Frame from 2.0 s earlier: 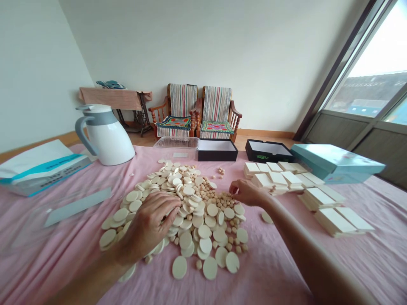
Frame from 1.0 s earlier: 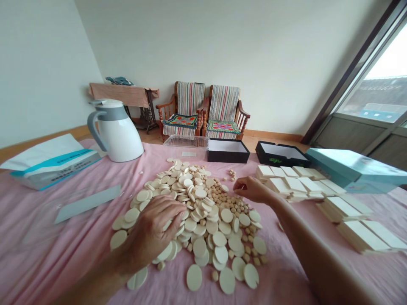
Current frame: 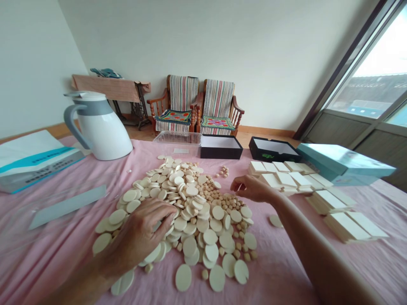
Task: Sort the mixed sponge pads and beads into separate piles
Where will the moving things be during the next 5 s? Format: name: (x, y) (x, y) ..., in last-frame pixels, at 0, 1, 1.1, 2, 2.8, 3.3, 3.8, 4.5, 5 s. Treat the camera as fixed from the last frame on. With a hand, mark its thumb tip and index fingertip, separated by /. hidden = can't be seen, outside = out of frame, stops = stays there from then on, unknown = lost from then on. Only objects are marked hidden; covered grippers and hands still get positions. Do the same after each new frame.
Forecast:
heap of mixed sponge pads and beads: (182, 217) (182, 217) (182, 217) (182, 217) (181, 215) (183, 218) (176, 213) (166, 213) (162, 212)
left hand: (173, 215)/(178, 214) (173, 215)/(178, 214) (173, 215)/(178, 214) (172, 214)/(177, 213) (202, 261)/(213, 229) (210, 254)/(212, 226) (250, 268)/(251, 252) (223, 260)/(229, 242) (224, 261)/(228, 240)
right hand: (237, 193)/(233, 193) (236, 196)/(228, 194) (237, 198)/(227, 197) (222, 170)/(218, 172) (200, 186)/(201, 185) (220, 184)/(215, 181) (236, 204)/(227, 197) (205, 199)/(201, 202) (209, 185)/(204, 183)

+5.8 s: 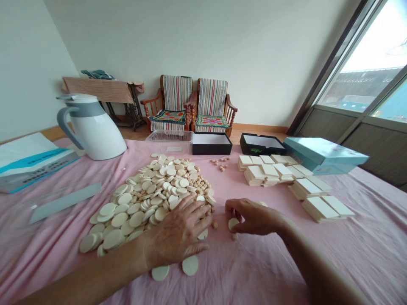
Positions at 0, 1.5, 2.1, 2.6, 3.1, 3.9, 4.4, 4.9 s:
round cream sponge pad: (233, 225) (246, 202) hidden hidden hidden hidden hidden hidden
left hand: (210, 248)/(216, 221) (186, 216)/(191, 213) stops
right hand: (235, 230)/(230, 223) (221, 165)/(220, 162) (202, 170)/(198, 170) (216, 162)/(212, 161) (208, 170)/(203, 169) (207, 181)/(204, 182) (224, 165)/(219, 163) (219, 186)/(215, 186)

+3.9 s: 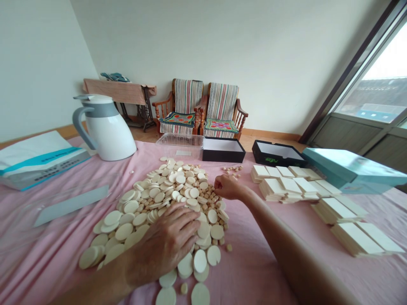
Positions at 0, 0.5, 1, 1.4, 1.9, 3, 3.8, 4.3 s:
small wooden bead: hidden hidden (228, 192) (230, 179) hidden hidden hidden hidden
left hand: (198, 233)/(204, 229) (197, 233)/(204, 229) (198, 233)/(206, 228) (196, 232)/(205, 228) (186, 212)/(190, 199) stops
right hand: (218, 192)/(215, 192) (237, 174)/(231, 172) (232, 197)/(227, 197) (230, 184)/(225, 184) (232, 180)/(227, 179) (220, 186)/(216, 185) (214, 187)/(209, 185) (227, 180)/(222, 176)

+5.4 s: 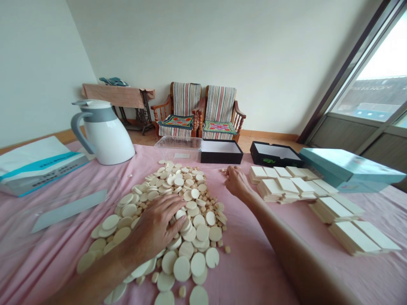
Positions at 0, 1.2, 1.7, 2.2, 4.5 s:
round cream sponge pad: (219, 207) (219, 207) (221, 206) (246, 205) hidden
left hand: (184, 216)/(188, 205) (185, 217)/(189, 205) (185, 216)/(189, 205) (185, 216)/(189, 205) (165, 201)/(154, 205)
right hand: (231, 180)/(226, 175) (225, 202)/(218, 199) (226, 208)/(218, 204) (249, 206)/(246, 210) (235, 200)/(229, 199)

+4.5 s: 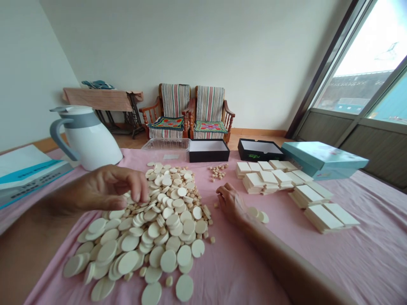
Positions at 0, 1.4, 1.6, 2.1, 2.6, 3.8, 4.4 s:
round cream sponge pad: hidden (195, 214) (195, 214) (195, 214) (208, 210) (237, 207) hidden
left hand: (141, 198)/(135, 204) (182, 206)/(182, 207) stops
right hand: (221, 195)/(216, 195) (218, 181)/(214, 179) (204, 219)/(199, 222) (206, 254)/(206, 263) (208, 212)/(204, 210) (240, 208)/(236, 208) (215, 210)/(210, 205)

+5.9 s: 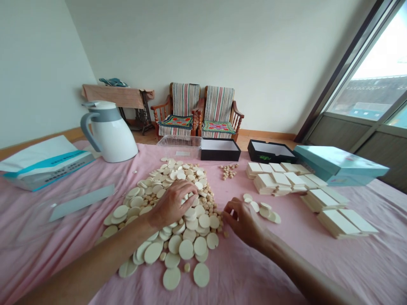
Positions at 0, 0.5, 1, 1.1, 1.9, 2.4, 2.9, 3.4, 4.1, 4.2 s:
round cream sponge pad: (198, 186) (199, 185) (231, 190) (240, 193) (249, 197) stops
round cream sponge pad: hidden hidden hidden (205, 181) (207, 181) (222, 183) (240, 199) stops
left hand: (195, 194)/(197, 197) (198, 189)/(203, 185) (230, 190)/(230, 193) (238, 193)/(240, 195) (202, 183)/(203, 184) (217, 186)/(219, 183) (204, 175)/(209, 175) (204, 174)/(208, 174) (200, 178)/(200, 178) (191, 182)/(192, 183)
right hand: (226, 210)/(227, 217) (231, 214)/(230, 220) (232, 219)/(232, 225) (232, 219)/(232, 224) (230, 218)/(231, 223) (236, 235)/(236, 242) (236, 223)/(239, 232) stops

